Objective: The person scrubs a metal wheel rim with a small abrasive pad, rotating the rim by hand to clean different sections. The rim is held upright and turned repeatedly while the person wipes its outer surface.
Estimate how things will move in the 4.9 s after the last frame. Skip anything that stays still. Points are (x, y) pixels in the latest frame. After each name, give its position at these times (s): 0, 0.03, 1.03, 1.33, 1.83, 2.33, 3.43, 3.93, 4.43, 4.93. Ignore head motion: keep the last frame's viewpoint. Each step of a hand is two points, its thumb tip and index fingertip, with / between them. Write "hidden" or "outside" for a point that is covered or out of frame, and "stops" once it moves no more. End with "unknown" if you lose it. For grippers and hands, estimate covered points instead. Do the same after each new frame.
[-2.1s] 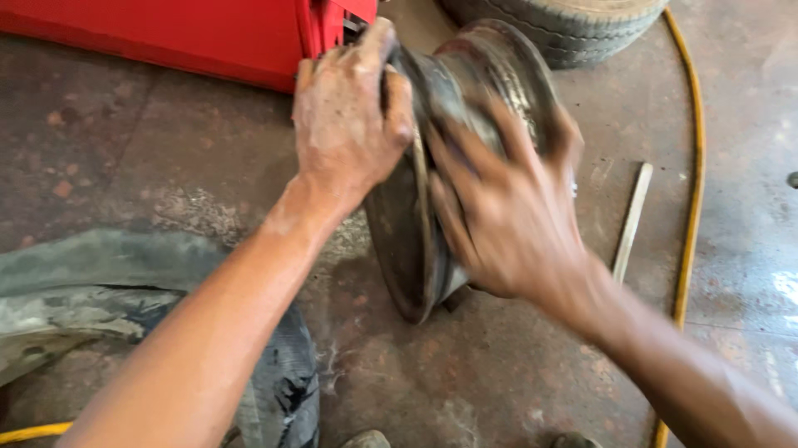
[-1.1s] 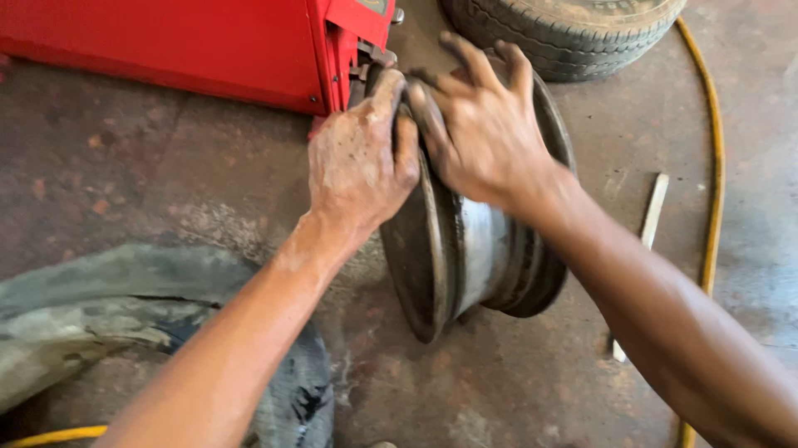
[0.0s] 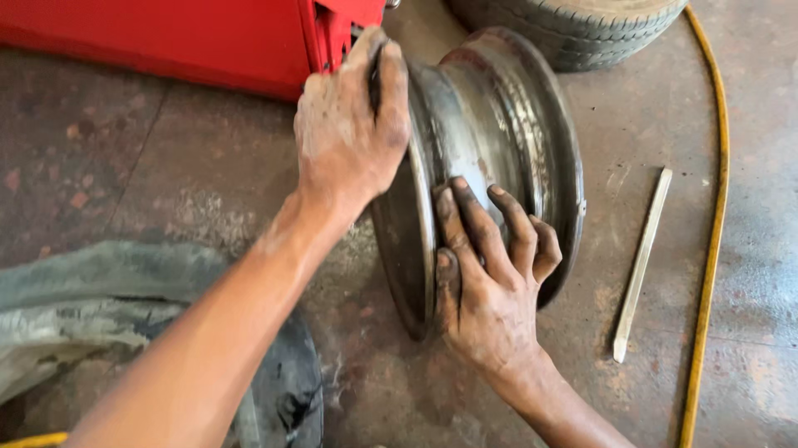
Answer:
small reddish-brown abrasive pad: hidden hidden (458, 187) (459, 192) (461, 200) (484, 203) hidden (467, 209) (452, 136) (449, 135)
left hand: (394, 69)/(377, 41) (394, 76)/(376, 46) (389, 56)/(354, 10) (388, 51)/(354, 11) (383, 49)/(358, 12) (386, 56)/(362, 26) (390, 39)/(364, 27) (405, 41)/(378, 17) (399, 55)/(374, 18) (386, 52)/(370, 16)
right hand: (442, 236)/(440, 181) (441, 235)/(438, 180) (408, 221)/(421, 170) (404, 185)/(423, 132) (429, 234)/(428, 169) (442, 246)/(464, 182) (450, 210)/(481, 141) (455, 246)/(458, 203) (449, 152)/(471, 120) (446, 141)/(464, 131)

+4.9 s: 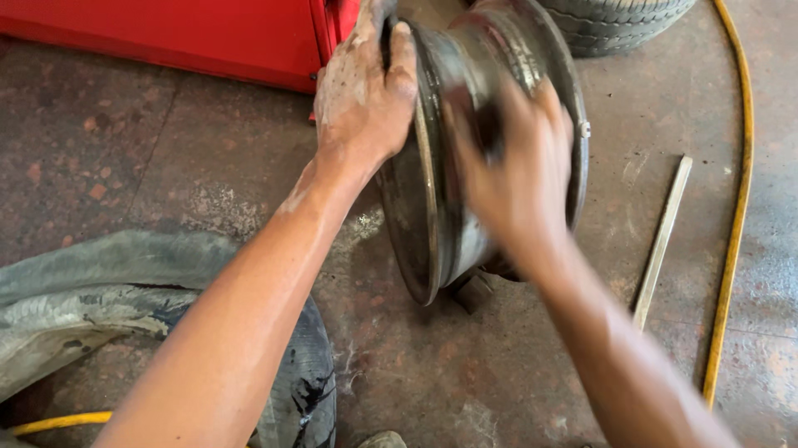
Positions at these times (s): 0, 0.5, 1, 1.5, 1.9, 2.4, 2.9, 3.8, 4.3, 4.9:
metal wheel rim: (481, 143) (485, 131) (485, 147) (503, 140) (496, 145) (496, 146) (488, 147) (469, 142) (466, 145) (473, 149)
small reddish-brown abrasive pad: (461, 115) (478, 202) (448, 98) (463, 200) (457, 184) (433, 26) (429, 12) hidden hidden (529, 129)
left hand: (399, 28)/outside (408, 25)/(402, 16) (399, 27)/outside (406, 40)/(389, 3) (398, 48)/(382, 9) (397, 70)/(382, 28) (400, 58)/(378, 15) (409, 30)/(383, 13) (415, 49)/(382, 16) (411, 65)/(368, 9)
right hand: (458, 120)/(477, 110) (464, 177)/(491, 180) (448, 112)/(465, 96) (460, 205)/(465, 190) (445, 156)/(452, 144) (427, 54)/(442, 46) (420, 27)/(437, 13) (511, 57)/outside (511, 103)/(535, 80) (501, 113)/(531, 101)

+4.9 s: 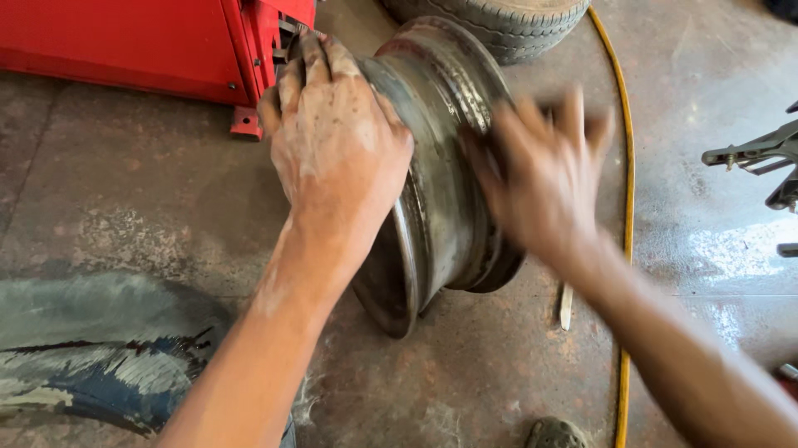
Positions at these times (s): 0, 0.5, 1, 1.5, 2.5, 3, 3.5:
metal wheel rim: (436, 172) (445, 172) (452, 172) (439, 165) (474, 214) (465, 171) (435, 161)
small reddish-brown abrasive pad: (486, 149) (453, 59) (432, 34) (450, 48) (557, 269) (451, 222) (431, 196)
left hand: (368, 89)/(316, 28) (377, 105)/(327, 45) (379, 97)/(331, 43) (359, 47)/(336, 38) (459, 320)/(420, 304) (369, 82)/(322, 37) (334, 46)/(308, 11)
right hand: (460, 135)/(485, 122) (434, 75)/(449, 55) (415, 51)/(437, 32) (464, 69)/(471, 41) (557, 247)/(562, 245) (446, 203)/(459, 187) (408, 162)/(421, 146)

